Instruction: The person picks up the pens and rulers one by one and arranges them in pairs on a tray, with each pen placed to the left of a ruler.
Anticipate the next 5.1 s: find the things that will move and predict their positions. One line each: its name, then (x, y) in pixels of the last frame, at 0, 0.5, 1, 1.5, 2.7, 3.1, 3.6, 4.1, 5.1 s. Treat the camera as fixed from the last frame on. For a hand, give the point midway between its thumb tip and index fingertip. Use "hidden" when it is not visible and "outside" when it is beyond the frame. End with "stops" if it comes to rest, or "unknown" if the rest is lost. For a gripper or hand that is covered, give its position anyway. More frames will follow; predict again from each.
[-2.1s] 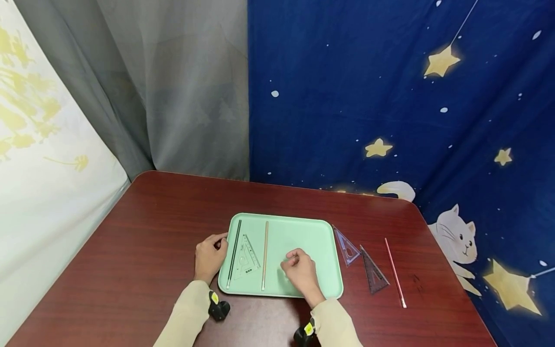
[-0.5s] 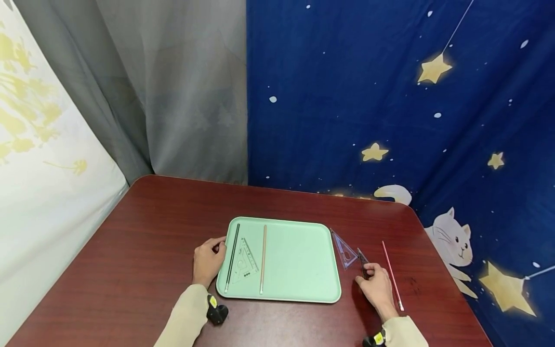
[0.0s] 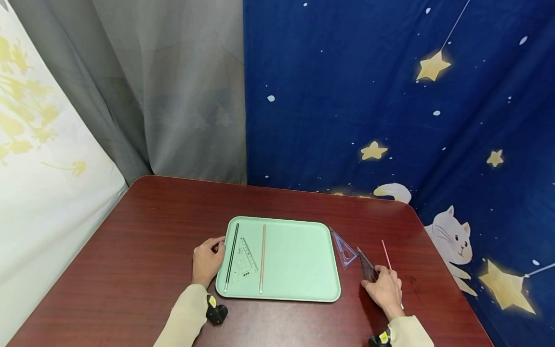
teal transparent triangle ruler: (369, 270) (369, 271) (368, 276) (361, 274) (335, 271) (328, 270) (316, 266) (299, 264) (279, 263)
right hand: (367, 276) (369, 278) (368, 280) (366, 274) (343, 272) (334, 270) (321, 269) (304, 264) (281, 262)

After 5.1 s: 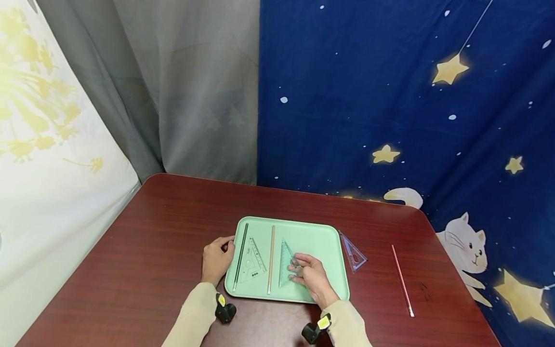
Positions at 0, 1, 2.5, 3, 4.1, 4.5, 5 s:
right hand: (289, 263) (289, 264) (322, 267) (349, 269) (402, 286) (400, 292) (399, 297)

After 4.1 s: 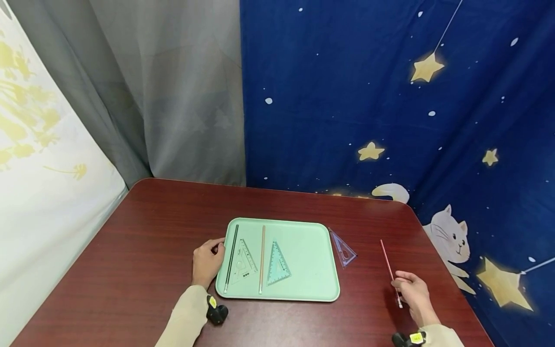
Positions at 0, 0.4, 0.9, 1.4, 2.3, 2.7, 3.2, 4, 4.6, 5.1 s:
red pencil: (391, 274) (390, 273) (389, 272) (386, 274) (369, 274) (358, 273) (342, 269) (314, 263) (304, 262) (298, 261)
right hand: (390, 279) (389, 285) (388, 290) (387, 291) (364, 289) (353, 287) (338, 283) (310, 277) (299, 276) (294, 277)

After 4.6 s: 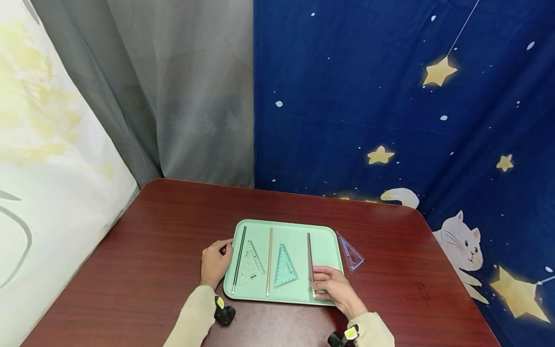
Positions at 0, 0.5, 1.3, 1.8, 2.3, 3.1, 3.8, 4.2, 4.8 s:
right hand: (306, 279) (301, 280) (300, 281) (303, 280) (310, 277) (329, 269) (349, 261) stops

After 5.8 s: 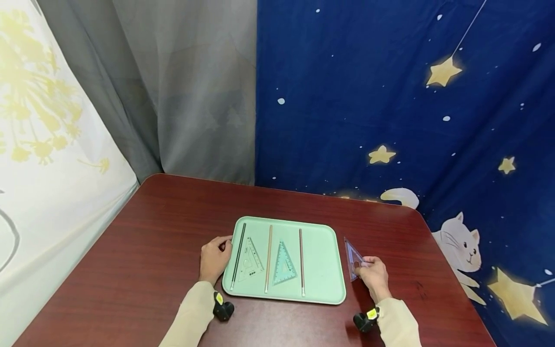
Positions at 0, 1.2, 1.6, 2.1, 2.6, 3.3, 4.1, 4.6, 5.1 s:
purple transparent triangle ruler: (353, 259) (353, 262) (353, 259) (348, 257) (342, 259) (325, 261) (320, 262) stops
right hand: (356, 267) (359, 265) (358, 262) (352, 260) (345, 260) (330, 264) (325, 268) (328, 270) (332, 269)

